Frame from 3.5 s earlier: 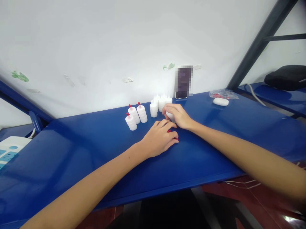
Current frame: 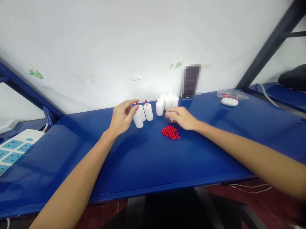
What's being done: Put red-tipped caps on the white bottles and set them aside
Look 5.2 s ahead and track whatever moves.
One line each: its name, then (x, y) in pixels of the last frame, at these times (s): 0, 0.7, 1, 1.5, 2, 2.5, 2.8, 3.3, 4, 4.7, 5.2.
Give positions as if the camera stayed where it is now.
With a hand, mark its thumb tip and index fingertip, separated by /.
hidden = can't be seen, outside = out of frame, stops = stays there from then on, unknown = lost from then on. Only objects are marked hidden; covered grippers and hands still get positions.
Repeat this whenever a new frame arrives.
small white bottle: (172, 118) hidden hidden hidden hidden hidden hidden (172, 116) (173, 117) (172, 123) (160, 117)
left hand: (137, 106)/(139, 102) (179, 143)/(181, 138) (180, 144)/(181, 138) (179, 145)/(183, 143) (177, 147)/(182, 146) (179, 148)/(182, 144) (178, 148)/(182, 145) (179, 148)/(182, 145) (168, 126)/(171, 125) (166, 126)/(169, 124) (158, 119)/(159, 117)
right hand: (166, 114)/(168, 120) (165, 114)/(168, 120) (165, 114)/(168, 120) (165, 114)/(167, 120) (165, 115)/(167, 121) (165, 115)/(167, 120) (165, 115)/(167, 120) (165, 116)/(167, 120) (169, 110)/(169, 122) (163, 124)/(168, 126) (168, 114)/(166, 116)

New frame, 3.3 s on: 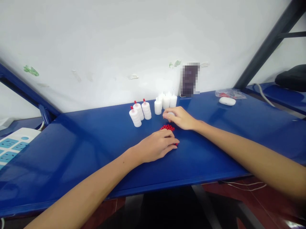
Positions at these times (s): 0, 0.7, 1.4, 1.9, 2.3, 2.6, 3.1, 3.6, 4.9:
small white bottle: (170, 115) (171, 116) (170, 121) (157, 116) (154, 124) stops
left hand: (177, 147)/(180, 144) (166, 125)/(169, 124) (164, 125)/(167, 123) (156, 118)/(157, 116) (154, 122)/(155, 109) (161, 125)/(167, 118) (165, 130)/(171, 127) (153, 115)/(154, 111) (167, 129)/(174, 126)
right hand: (163, 115)/(165, 119) (167, 108)/(167, 121) (161, 123)/(166, 125) (166, 113)/(164, 115) (165, 113)/(168, 118) (161, 125)/(162, 124) (162, 127)/(167, 130) (164, 111)/(164, 115) (164, 126)/(155, 123)

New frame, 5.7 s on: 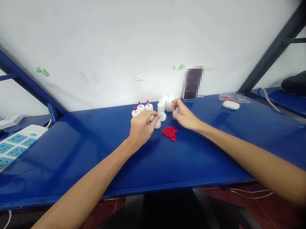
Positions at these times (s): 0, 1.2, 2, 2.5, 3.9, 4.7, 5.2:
white plastic bottle: hidden (174, 104) (171, 113) (171, 115) (172, 113) (179, 108) (175, 114)
left hand: (159, 116)/(158, 117) (169, 131)/(161, 139) (152, 131)/(156, 126) (144, 117)/(138, 125) (139, 128)/(128, 130) (172, 140)/(178, 137) (173, 141)/(177, 139)
right hand: (176, 116)/(173, 109) (164, 101)/(165, 95) (170, 107)/(166, 108) (170, 108)/(166, 107) (168, 115)/(168, 116) (169, 111)/(174, 109) (171, 105)/(168, 111)

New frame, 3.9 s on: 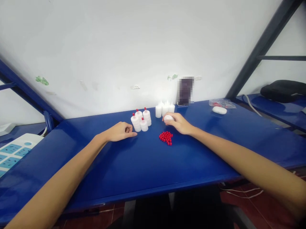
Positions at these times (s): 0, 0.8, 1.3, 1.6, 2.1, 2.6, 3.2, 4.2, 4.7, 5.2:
white plastic bottle: (168, 119) (174, 114) (171, 119) (169, 121) (166, 123) (165, 124) (166, 126) (167, 126) (170, 121) (171, 122)
red cap tip: hidden hidden hidden (170, 145) (161, 126) (159, 124) (160, 125) (149, 113) (143, 107) (141, 112)
left hand: (137, 134)/(127, 135) (169, 144)/(174, 141) (170, 145)/(174, 143) (170, 147)/(172, 146) (162, 129)/(162, 128) (159, 126)/(158, 124) (160, 127)/(160, 126) (164, 130)/(165, 128) (145, 110)/(146, 109) (143, 114)/(144, 115)
right hand: (165, 121)/(164, 122) (165, 117)/(169, 115) (167, 111)/(164, 117) (164, 114)/(162, 118) (161, 125)/(165, 128) (162, 122)/(164, 128) (162, 124)/(165, 129) (160, 128)/(167, 130) (167, 110)/(165, 119) (167, 111)/(165, 121)

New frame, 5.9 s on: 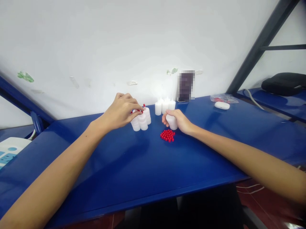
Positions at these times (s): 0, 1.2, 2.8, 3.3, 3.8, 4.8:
left hand: (142, 113)/(144, 113) (164, 125)/(170, 123) (200, 200)/(193, 196) unknown
right hand: (165, 110)/(164, 123) (162, 124)/(165, 132) (163, 114)/(163, 123) (163, 115)/(163, 123) stops

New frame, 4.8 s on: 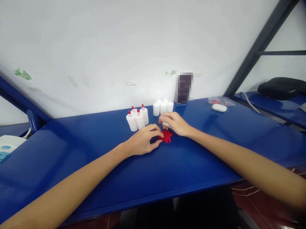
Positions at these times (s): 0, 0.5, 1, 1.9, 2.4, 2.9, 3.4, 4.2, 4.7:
white plastic bottle: (167, 125) (166, 124) (166, 125) (166, 124) (166, 125) (165, 126) (165, 126) (165, 132) (161, 116)
red cap tip: hidden hidden hidden (158, 138) (162, 136) (161, 137) hidden hidden (161, 110)
left hand: (161, 141)/(164, 139) (159, 140)/(163, 138) (156, 139)/(152, 141) (159, 141)/(155, 139) (161, 139)/(155, 140) (161, 140)/(155, 141) (159, 136)/(151, 141) (159, 137)/(154, 143) (161, 138)/(150, 144)
right hand: (159, 117)/(160, 125) (159, 118)/(161, 125) (158, 119)/(160, 126) (158, 120)/(161, 127) (158, 119)/(161, 127) (158, 120)/(160, 127) (158, 120)/(160, 128) (157, 132)/(166, 137) (160, 120)/(156, 116)

